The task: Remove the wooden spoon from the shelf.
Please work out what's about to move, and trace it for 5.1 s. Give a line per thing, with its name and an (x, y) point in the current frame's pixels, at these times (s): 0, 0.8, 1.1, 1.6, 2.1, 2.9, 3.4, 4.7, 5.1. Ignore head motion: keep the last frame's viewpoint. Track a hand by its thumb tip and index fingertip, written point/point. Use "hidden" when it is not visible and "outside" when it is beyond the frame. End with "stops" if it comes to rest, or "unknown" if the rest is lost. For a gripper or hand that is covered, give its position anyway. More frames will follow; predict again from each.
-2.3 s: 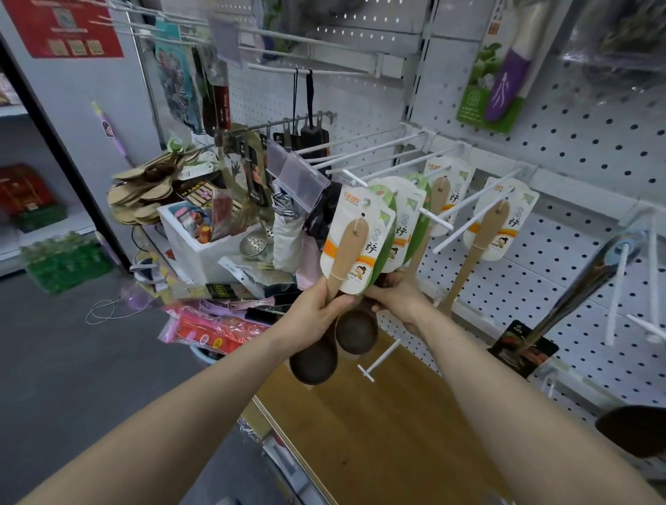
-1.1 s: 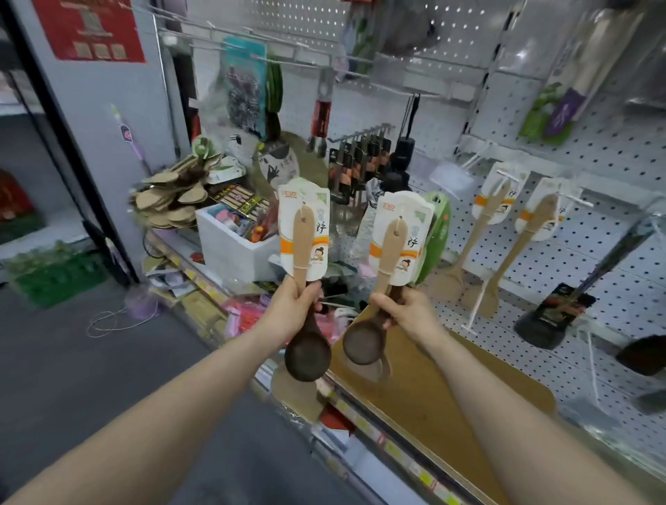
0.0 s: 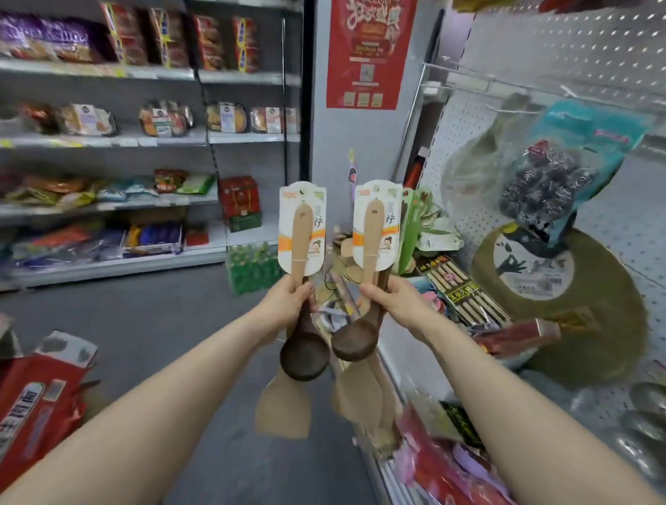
dark wooden ladle with green tag: (305, 328) (216, 219) (219, 201) (261, 176) (306, 171) (382, 198) (407, 205) (400, 214) (400, 214)
dark wooden ladle with green tag: (369, 318) (259, 210) (255, 194) (290, 170) (327, 172) (398, 201) (411, 208) (410, 218) (410, 217)
light wooden spatula with white tag: (293, 312) (211, 205) (215, 188) (263, 163) (310, 162) (370, 198) (390, 208) (381, 216) (375, 210)
bunch of light wooden spatulas: (366, 307) (258, 205) (253, 189) (288, 167) (321, 167) (389, 200) (402, 209) (391, 219) (389, 219)
left hand: (308, 281)/(308, 292) (225, 185)/(224, 190) (227, 171)/(227, 177) (277, 157)/(273, 161) (324, 158)/(320, 157) (394, 188)/(388, 185) (411, 196)/(410, 196) (394, 205)/(401, 201) (384, 204)/(393, 200)
right hand: (366, 288)/(364, 294) (255, 189)/(256, 196) (251, 175)/(252, 183) (290, 159)/(290, 161) (336, 164)/(336, 167) (406, 191)/(406, 199) (420, 197)/(417, 205) (417, 216)/(416, 220) (423, 208)/(426, 223)

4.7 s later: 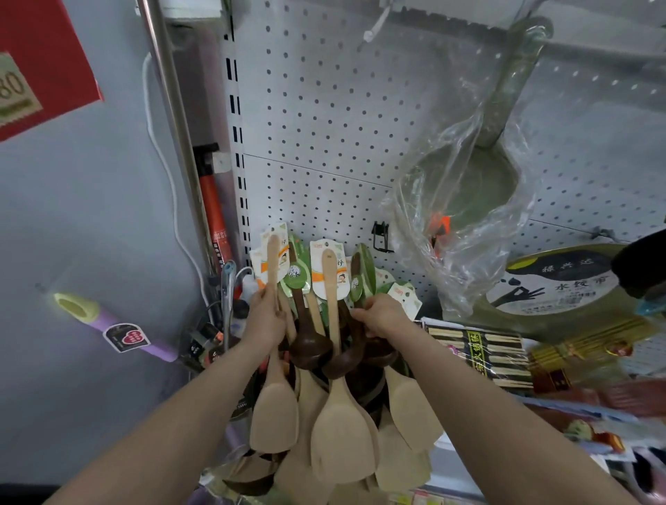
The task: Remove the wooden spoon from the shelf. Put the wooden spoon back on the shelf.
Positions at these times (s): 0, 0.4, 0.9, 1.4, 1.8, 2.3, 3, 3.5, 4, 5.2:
dark wooden ladle with green tag: (303, 315) (303, 315) (294, 291) (300, 316) (300, 316) (300, 316) (300, 316) (300, 316) (300, 316) (310, 336)
dark wooden ladle with green tag: (356, 328) (354, 328) (356, 320) (356, 320) (356, 320) (356, 320) (356, 320) (356, 324) (350, 329) (327, 345)
light wooden spatula with white tag: (274, 349) (253, 350) (233, 360) (234, 356) (230, 377) (248, 382) (232, 380) (246, 370) (256, 365) (261, 373)
metal spatula with black label: hidden hidden (220, 375) (220, 375) (225, 384) (231, 394) (221, 380) (267, 359) (275, 364) (282, 365)
left hand: (278, 310)/(273, 288) (262, 325)/(262, 301) (226, 348)/(235, 345) (206, 375)/(218, 375) (222, 370)/(230, 357) (244, 361)/(230, 350) (243, 345)/(244, 352) (275, 317)/(276, 320) (285, 319)/(280, 320) (291, 325)/(286, 334)
right hand: (351, 309)/(360, 320) (353, 292)/(373, 310) (282, 299)/(290, 305) (229, 364)/(238, 348) (228, 375)/(234, 359) (243, 378)/(251, 372) (225, 386)/(239, 377) (344, 299)/(363, 294) (343, 314)/(340, 319) (301, 323)/(318, 310)

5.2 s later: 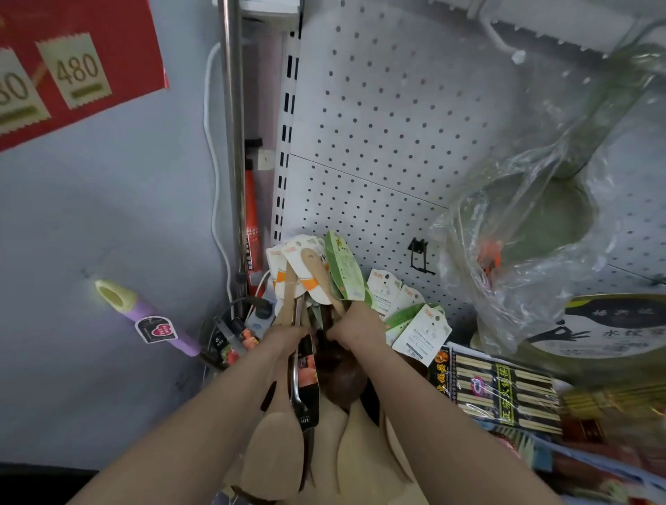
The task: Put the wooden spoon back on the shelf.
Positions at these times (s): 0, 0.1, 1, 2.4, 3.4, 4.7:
dark wooden ladle with green tag: (335, 349) (333, 349) (333, 377) outside hidden hidden
dark wooden ladle with green tag: (350, 359) (350, 359) (361, 394) outside hidden outside
light wooden spatula with white tag: (281, 380) (282, 381) (221, 386) outside outside outside
bunch of light wooden spatulas: (356, 396) (355, 396) (368, 421) outside hidden hidden
metal spatula with black label: (303, 375) (303, 376) (240, 396) outside outside outside
left hand: (316, 334)/(309, 342) (317, 332)/(309, 339) (271, 344)/(258, 350) outside unknown
right hand: (327, 334)/(345, 323) (323, 331)/(338, 325) (331, 357)/(338, 360) outside unknown

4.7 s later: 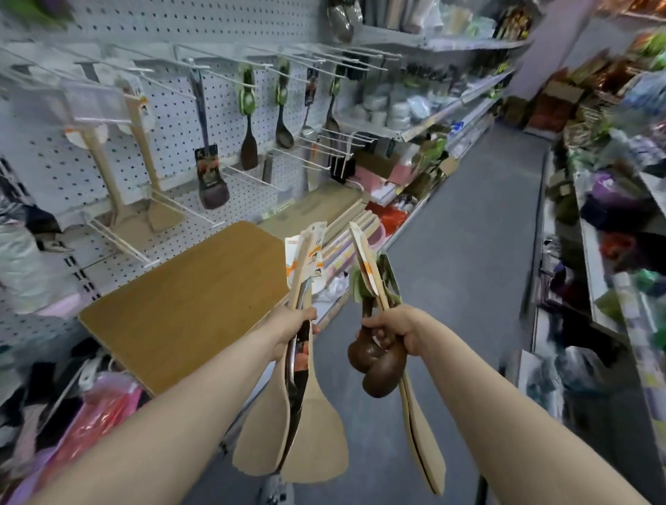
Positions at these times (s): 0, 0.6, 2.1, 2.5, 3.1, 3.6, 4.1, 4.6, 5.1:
dark wooden ladle with green tag: (365, 331) (314, 261) (275, 254) (275, 257) (262, 245) stops
dark wooden ladle with green tag: (390, 352) (331, 261) (288, 244) (291, 246) (291, 226) (233, 276) (190, 304) (241, 264) (257, 253)
light wooden spatula with white tag: (283, 354) (263, 307) (255, 308) (260, 305) (263, 303) (194, 363) (172, 390) (202, 339) (225, 312)
bunch of light wooden spatulas: (398, 359) (343, 280) (292, 258) (291, 262) (291, 236) (226, 297) (183, 319) stops
metal spatula with black label: (299, 356) (274, 280) (267, 268) (273, 265) (277, 259) (227, 294) (190, 329) (218, 294) (239, 268)
left hand: (317, 311)/(311, 319) (277, 268)/(278, 280) (252, 272)/(251, 281) (258, 269)/(256, 278) (258, 265)/(256, 276) (194, 319)/(195, 328) (171, 343)/(170, 349) (203, 298)/(203, 308) (222, 274)/(222, 281)
right hand: (361, 326)/(364, 326) (316, 269)/(320, 266) (267, 250)/(269, 250) (273, 255)/(280, 255) (271, 230)/(274, 236) (215, 299)/(212, 294) (178, 309)/(180, 315) (232, 273)/(233, 274) (259, 257)/(260, 257)

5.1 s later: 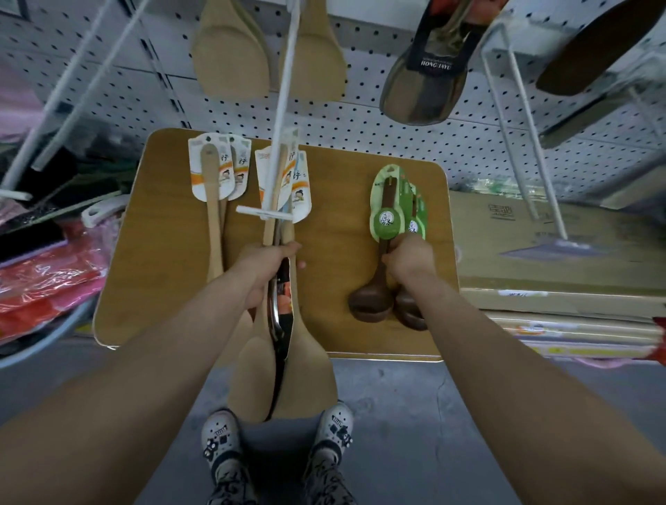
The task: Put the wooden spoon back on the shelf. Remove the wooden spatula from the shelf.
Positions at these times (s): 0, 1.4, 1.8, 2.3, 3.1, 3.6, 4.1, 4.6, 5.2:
dark wooden ladle with green tag: (382, 260) (341, 257) (341, 257) (341, 257) (341, 257) (341, 257) hidden hidden hidden
light wooden spatula with white tag: (262, 292) (180, 282) (207, 264) (165, 249) (159, 263) (159, 263) hidden hidden hidden
metal spatula with black label: (281, 300) (158, 301) (311, 261) (301, 257) (64, 418) (64, 418) hidden hidden hidden
left hand: (301, 243)/(299, 248) (186, 223)/(195, 234) (206, 214)/(201, 222) (162, 237)/(161, 205) (4, 302)/(11, 280) unknown
right hand: (390, 256)/(393, 254) (197, 272)/(204, 262) (317, 253)/(321, 247) (321, 258)/(336, 232) (76, 293)/(77, 276) unknown

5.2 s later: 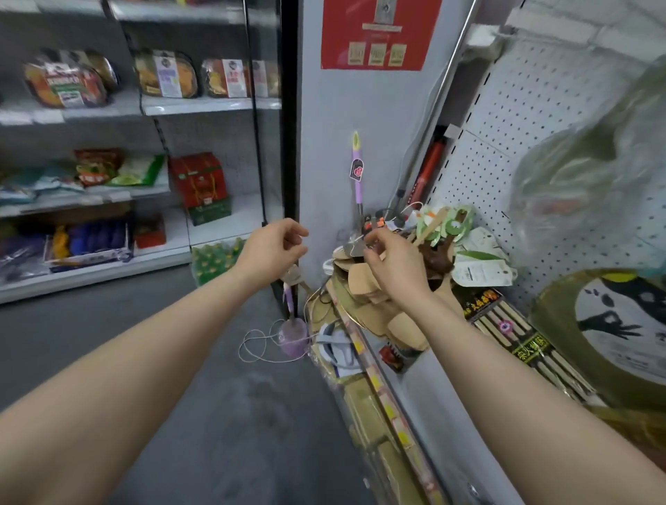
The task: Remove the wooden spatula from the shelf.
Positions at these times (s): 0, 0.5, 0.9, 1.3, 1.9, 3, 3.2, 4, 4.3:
light wooden spatula with white tag: (292, 279) (292, 279) (292, 279) (293, 275) (310, 217) (375, 238) (387, 251) (387, 249) (381, 250)
dark wooden ladle with green tag: (445, 250) (445, 250) (445, 250) (445, 250) (445, 250) (446, 242) (448, 251) (461, 264) (455, 259)
light wooden spatula with white tag: hidden (405, 258) (405, 258) (405, 258) (405, 258) (405, 258) (405, 258) (437, 272) (431, 263)
left hand: (304, 246)/(306, 235) (281, 237)/(284, 230) (285, 256)/(288, 248) (288, 276)/(289, 275) (320, 192)/(322, 190) (397, 216)/(398, 218) (403, 232)/(403, 234) (416, 227)/(413, 226) (412, 236)/(408, 233)
right hand: (366, 247)/(366, 240) (330, 228)/(330, 225) (332, 232)/(334, 228) (329, 234)/(329, 229) (320, 216)/(323, 206) (438, 233)/(452, 239) (428, 240)/(450, 249) (447, 246)/(459, 259) (433, 237)/(452, 251)

